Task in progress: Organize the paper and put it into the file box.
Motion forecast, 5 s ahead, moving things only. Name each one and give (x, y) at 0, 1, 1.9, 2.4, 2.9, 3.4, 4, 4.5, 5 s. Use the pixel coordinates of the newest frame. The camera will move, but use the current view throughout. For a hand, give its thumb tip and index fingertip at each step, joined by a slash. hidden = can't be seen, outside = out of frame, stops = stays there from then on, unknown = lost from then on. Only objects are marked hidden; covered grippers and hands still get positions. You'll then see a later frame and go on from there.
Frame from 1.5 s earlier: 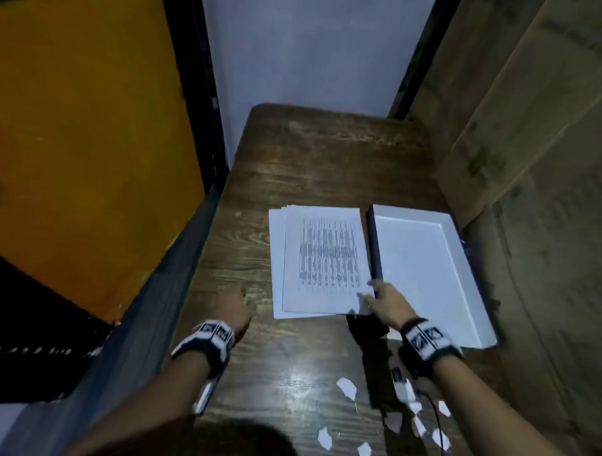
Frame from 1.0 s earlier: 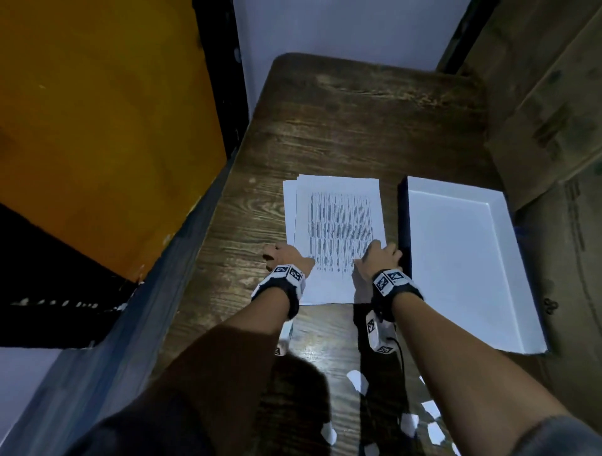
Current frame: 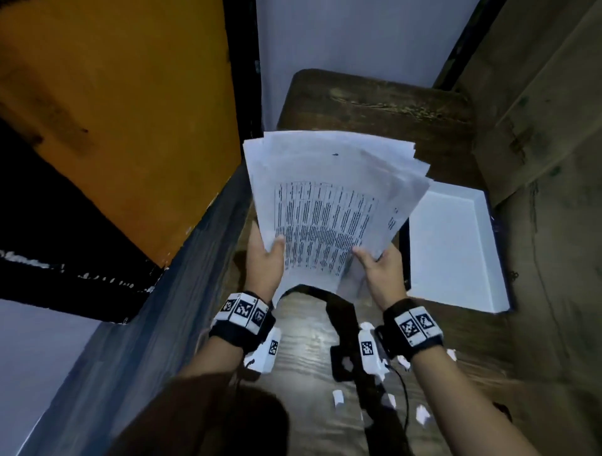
stack of printed paper: (327, 212) (303, 300) (291, 310) (283, 346) (289, 351) (291, 346) (296, 348) (279, 355) (275, 359)
black stapler: hidden (502, 446) (502, 446) (502, 446) (502, 446) (499, 419) (427, 355) (321, 275) (318, 280)
left hand: (281, 237)/(273, 213) (257, 296)/(253, 280) (248, 319)/(253, 320) (255, 332)/(253, 298) (264, 322)/(265, 295) (269, 316)/(272, 299) (280, 317)/(278, 282) (277, 318)/(280, 283) (281, 319)/(287, 288)
right hand: (356, 248)/(359, 235) (348, 302)/(343, 296) (328, 328)/(326, 315) (323, 357)/(317, 327) (329, 334)/(324, 318) (489, 413)/(525, 415) (404, 342)/(418, 328) (314, 252)/(324, 253) (316, 250)/(317, 257)

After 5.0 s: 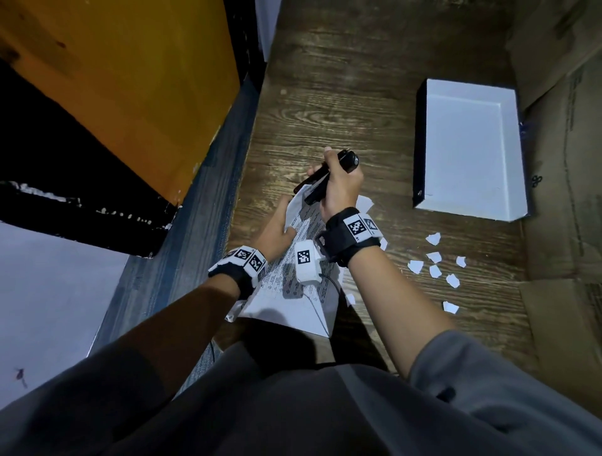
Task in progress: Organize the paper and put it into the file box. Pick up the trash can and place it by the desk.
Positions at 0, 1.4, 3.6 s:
stack of printed paper: (290, 263) (310, 247) (459, 149)
black stapler: (327, 176) (501, 287) hidden
right hand: (325, 153)/(326, 161) (494, 290)/(520, 279) unknown

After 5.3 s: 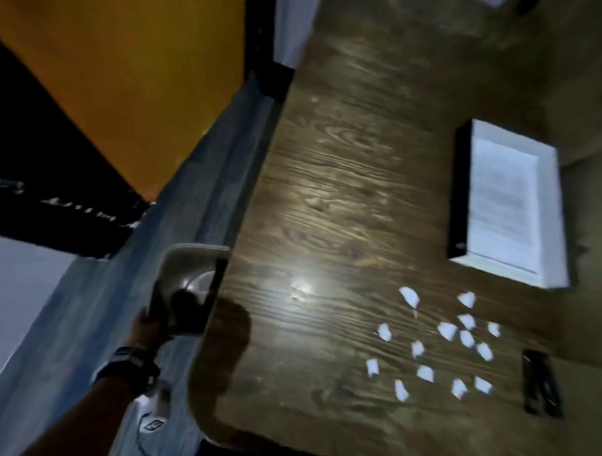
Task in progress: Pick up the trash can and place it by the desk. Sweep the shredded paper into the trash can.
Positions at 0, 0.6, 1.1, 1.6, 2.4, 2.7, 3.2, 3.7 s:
white paper scraps: (436, 344) (414, 337) (409, 343) (402, 343) (382, 331) (382, 332) (375, 336) (369, 311)

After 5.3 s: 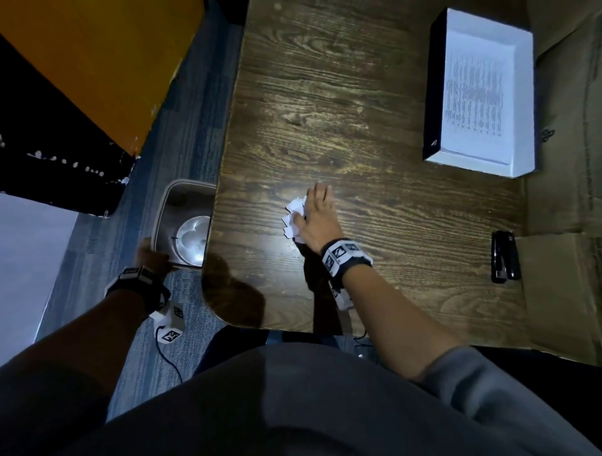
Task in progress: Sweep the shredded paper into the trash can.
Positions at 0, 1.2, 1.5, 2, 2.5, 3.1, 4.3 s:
small gray trash can: (185, 224) (189, 220) (188, 219) (186, 223) (184, 222) (184, 229) (182, 241)
white paper scraps: (295, 218) (229, 228) (243, 235) (184, 235) (151, 247) stops
left hand: (170, 254)/(168, 246) (158, 254)/(165, 237) (156, 248)/(162, 237) (157, 252)/(161, 240) (155, 260)/(161, 242) (152, 261)/(160, 244) (148, 282)/(154, 266)
right hand: (295, 212)/(313, 191) (225, 242)/(236, 212) (287, 231)/(311, 212) (190, 248)/(207, 219) (190, 238)/(182, 237) (244, 226)/(273, 207) (166, 278)/(179, 246)

